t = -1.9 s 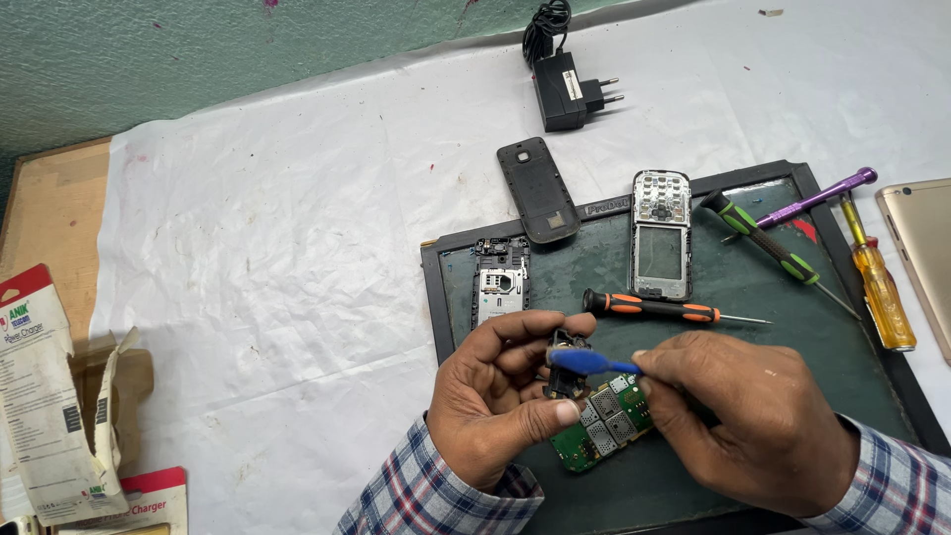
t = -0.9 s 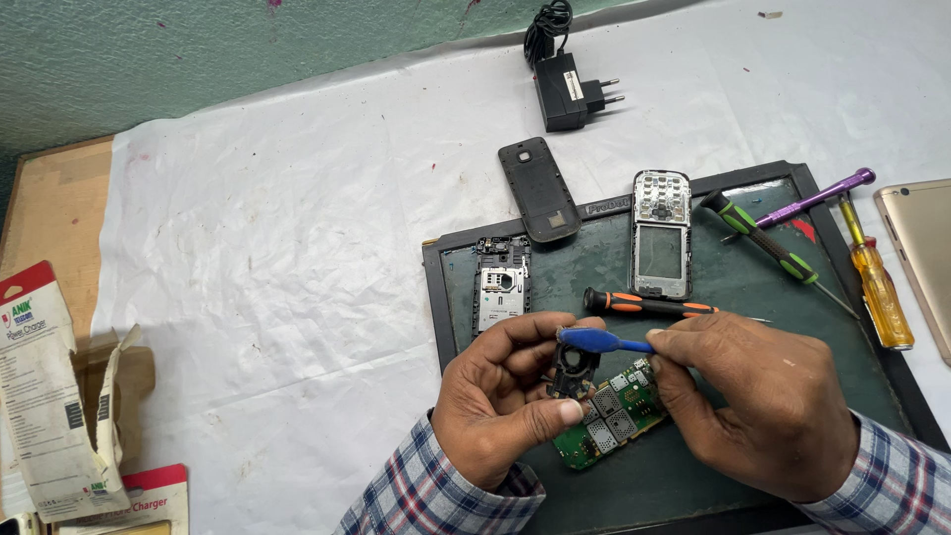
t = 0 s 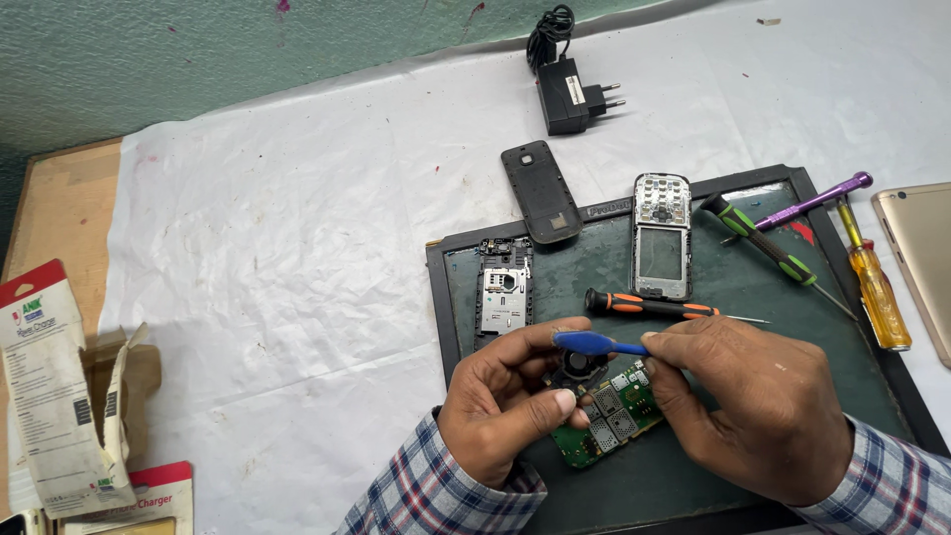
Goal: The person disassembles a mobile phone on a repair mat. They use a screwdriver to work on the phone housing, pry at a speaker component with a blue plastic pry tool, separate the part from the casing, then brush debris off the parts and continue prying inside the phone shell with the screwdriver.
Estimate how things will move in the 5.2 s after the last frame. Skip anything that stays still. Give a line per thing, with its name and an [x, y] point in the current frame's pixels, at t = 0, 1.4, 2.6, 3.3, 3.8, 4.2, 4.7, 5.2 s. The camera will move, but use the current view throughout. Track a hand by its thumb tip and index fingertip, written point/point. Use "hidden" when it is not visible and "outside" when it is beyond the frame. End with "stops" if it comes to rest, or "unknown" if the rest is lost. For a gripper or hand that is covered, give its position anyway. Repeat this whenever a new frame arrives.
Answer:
small black speaker module: [580, 367] [564, 335] [559, 328] [560, 323] [561, 327] [561, 326] [556, 325] [553, 319]
blue toothbrush: [642, 351] [651, 336] stops
left hand: [567, 394]/[580, 326] [561, 357]/[568, 291] [558, 350]/[562, 289] [558, 341]/[565, 289] [560, 345]/[569, 292] [557, 345]/[566, 293] [552, 343]/[565, 290] [549, 340]/[559, 286]
right hand: [650, 367]/[650, 341] [656, 355]/[661, 338] [651, 347]/[655, 328] stops

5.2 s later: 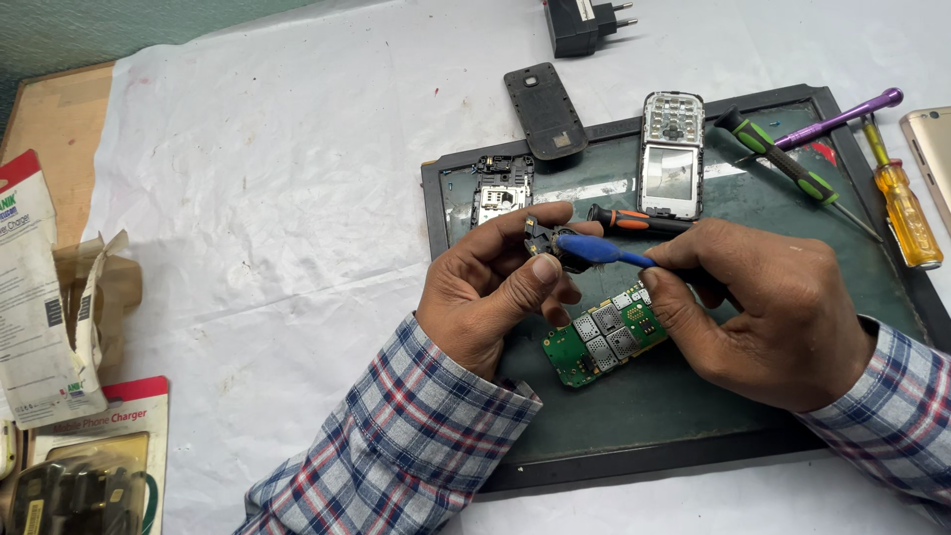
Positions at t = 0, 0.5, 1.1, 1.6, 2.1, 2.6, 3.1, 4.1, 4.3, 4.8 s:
small black speaker module: [551, 244] [552, 242] [556, 248] [555, 245] [551, 243] [473, 186] [494, 233] [549, 295] [550, 279] [554, 282]
blue toothbrush: [651, 263] [649, 269] [649, 272] [658, 257] [699, 194] [688, 209] [682, 210] [726, 283] [725, 245] [682, 212]
left hand: [546, 260]/[560, 214] [548, 255]/[564, 214] [554, 269]/[564, 220] [546, 262]/[559, 219] [547, 271]/[547, 214] [480, 216]/[455, 176] [501, 257]/[477, 229] [540, 330]/[549, 251] [547, 311]/[536, 252] [544, 319]/[544, 255]
right hand: [651, 279]/[654, 267] [651, 285]/[652, 268] [649, 287]/[653, 267] [654, 273]/[661, 258] [701, 208]/[718, 186] [684, 219]/[696, 195] [685, 225]/[691, 196] [663, 249]/[674, 249] [658, 247]/[709, 220] [683, 233]/[678, 202]

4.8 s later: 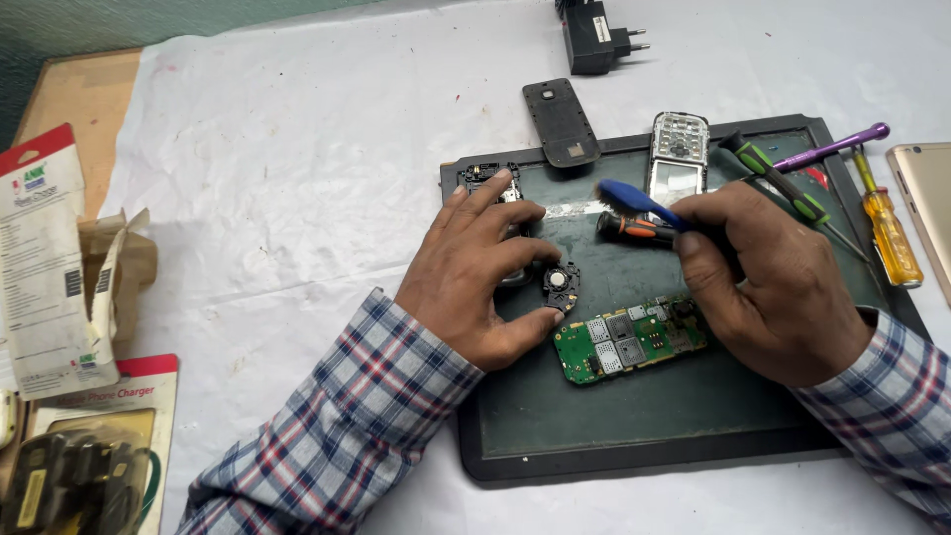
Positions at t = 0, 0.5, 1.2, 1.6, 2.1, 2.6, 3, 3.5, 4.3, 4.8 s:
small black speaker module: [559, 285] [559, 283] [562, 292] [560, 286] [562, 290] [560, 288] [561, 287] [561, 289] [515, 214] [578, 268]
blue toothbrush: [684, 224] [693, 249] [675, 261] [691, 265] [673, 263] [690, 262] [676, 274] [683, 252] [781, 194] [776, 197]
left hand: [547, 320]/[550, 258] [555, 330]/[555, 268] [557, 333]/[564, 277] [558, 331]/[562, 276] [556, 332]/[562, 281] [553, 332]/[562, 278] [556, 331]/[562, 277] [555, 330]/[561, 277] [521, 259]/[500, 199] [583, 321]/[559, 245]
right hand: [684, 244]/[681, 215] [697, 267]/[673, 240] [665, 283]/[653, 253] [685, 278]/[675, 256] [663, 282]/[645, 254] [694, 275]/[675, 252] [679, 290]/[658, 265] [678, 265]/[664, 243] [781, 192]/[770, 174] [637, 308]/[629, 269]

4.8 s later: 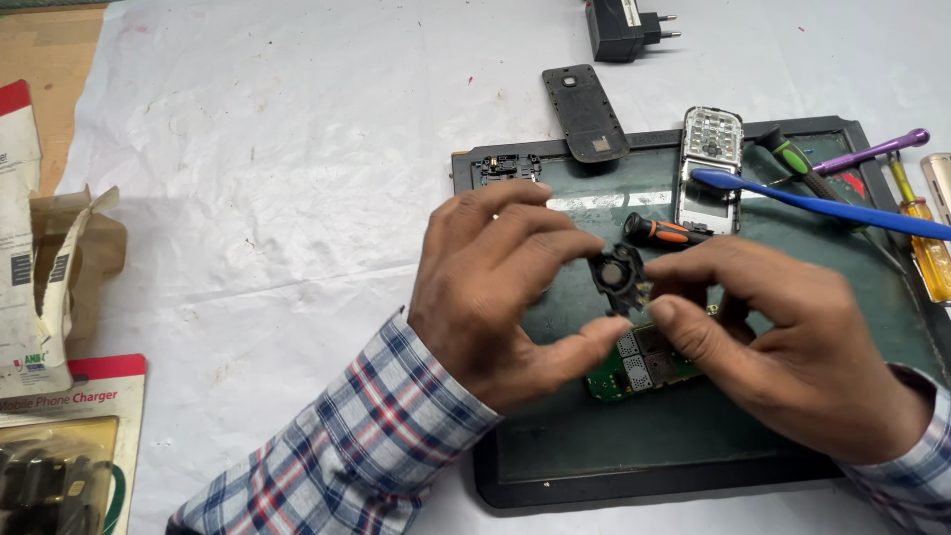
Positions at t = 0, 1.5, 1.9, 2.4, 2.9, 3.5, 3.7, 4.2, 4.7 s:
small black speaker module: [618, 278] [663, 310] [669, 283] [650, 281] stops
blue toothbrush: [822, 207] [822, 207] [822, 207] [822, 207] [820, 197] [702, 343] [704, 352] [703, 367] [704, 366]
dark phone housing with metal plate: [508, 186] [538, 235] [572, 310] [562, 303] [562, 276] [558, 268] [566, 270] stops
green circuit board: [664, 354] [734, 376] [717, 327] stops
left hand: [608, 332]/[586, 249] [556, 324]/[534, 169] [610, 427]/[553, 246] [588, 393]/[549, 215] [565, 362]/[562, 163] [542, 347]/[570, 160] [543, 349]/[586, 165] [539, 349]/[594, 175] [555, 357]/[580, 182]
right hand: [663, 319]/[654, 276] [701, 337]/[689, 302] [699, 305]/[688, 262] [806, 177]/[821, 151] [779, 210]/[778, 188] [688, 379]/[642, 328] [680, 382]/[639, 332] [694, 400]/[650, 343] [686, 389]/[647, 338]

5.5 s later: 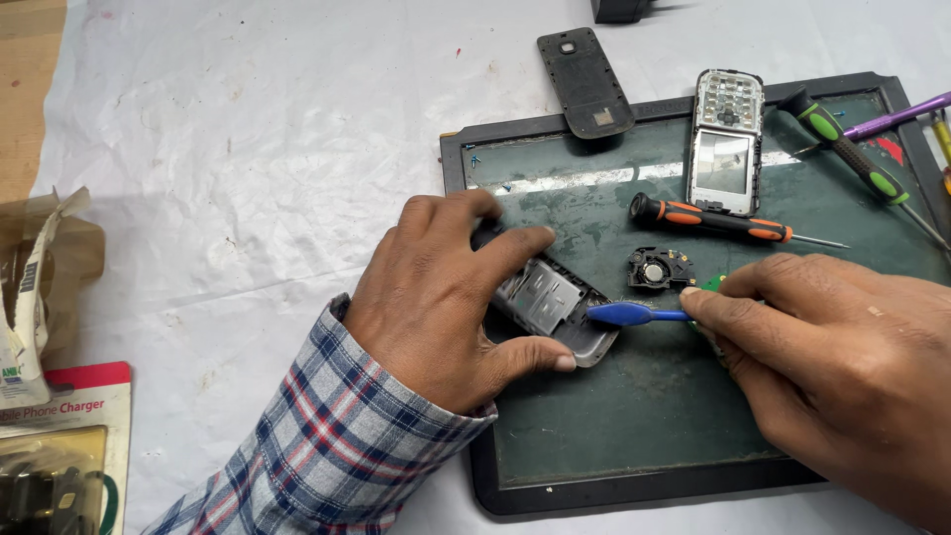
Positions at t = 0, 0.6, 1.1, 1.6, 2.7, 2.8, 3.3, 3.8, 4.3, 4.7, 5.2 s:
blue toothbrush: [736, 318] [740, 358] [731, 377] [723, 383] [781, 247] [776, 246] [751, 252] [864, 159] [903, 136] [889, 154] [867, 182]
dark phone housing with metal plate: [545, 297] [548, 311] [557, 312] [568, 316] [565, 260] [559, 240] [553, 225] [567, 250] [553, 300] [557, 339] [574, 347]
orange and black screwdriver: [731, 224] [731, 224] [731, 224] [731, 224] [731, 224] [731, 224] [731, 224] [731, 224] [731, 224] [731, 224] [806, 166]
left hand: [587, 374]/[548, 227] [580, 383]/[552, 278] [578, 381]/[564, 285] [575, 383]/[571, 280] [515, 298]/[575, 265] [504, 264]/[554, 228] [492, 253]/[528, 214] [532, 269]/[568, 215] [552, 326]/[531, 213] [527, 382]/[524, 303] [597, 413]/[588, 290]
right hand: [724, 345]/[687, 304] [724, 377]/[691, 340] [732, 411]/[689, 354] [716, 407]/[690, 354] [752, 269]/[749, 231] [753, 267]/[738, 222] [745, 275]/[712, 227] [857, 177]/[839, 149] [913, 151]/[898, 124] [744, 270]/[753, 214] [810, 218]/[828, 175]

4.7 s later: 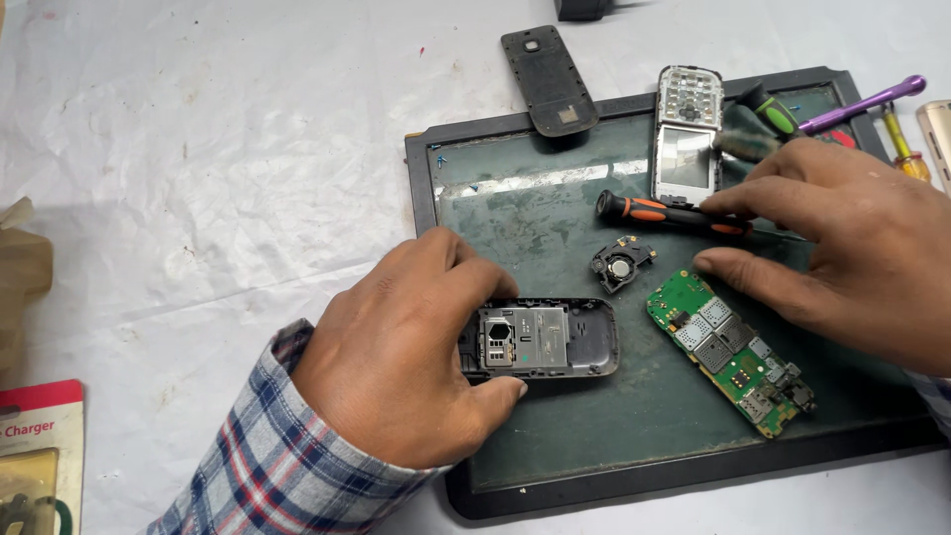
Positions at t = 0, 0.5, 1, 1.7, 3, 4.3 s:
blue toothbrush: [843, 146] [821, 173] stops
dark phone housing with metal plate: [530, 339] [547, 347] [559, 352] [567, 352] [547, 350] [557, 352]
orange and black screwdriver: [692, 220] [763, 160] [733, 296] [733, 308] [726, 330] [765, 345]
left hand: [502, 383]/[497, 304] [571, 411]/[559, 288] [584, 399]/[573, 313] [590, 400]/[577, 314] [575, 405]/[567, 310] [567, 409]/[575, 314]
right hand: [712, 263]/[719, 207] [772, 210]/[788, 168] [718, 324]/[716, 276] [717, 325]/[714, 287] [672, 372]/[677, 330] [723, 368]/[722, 343]

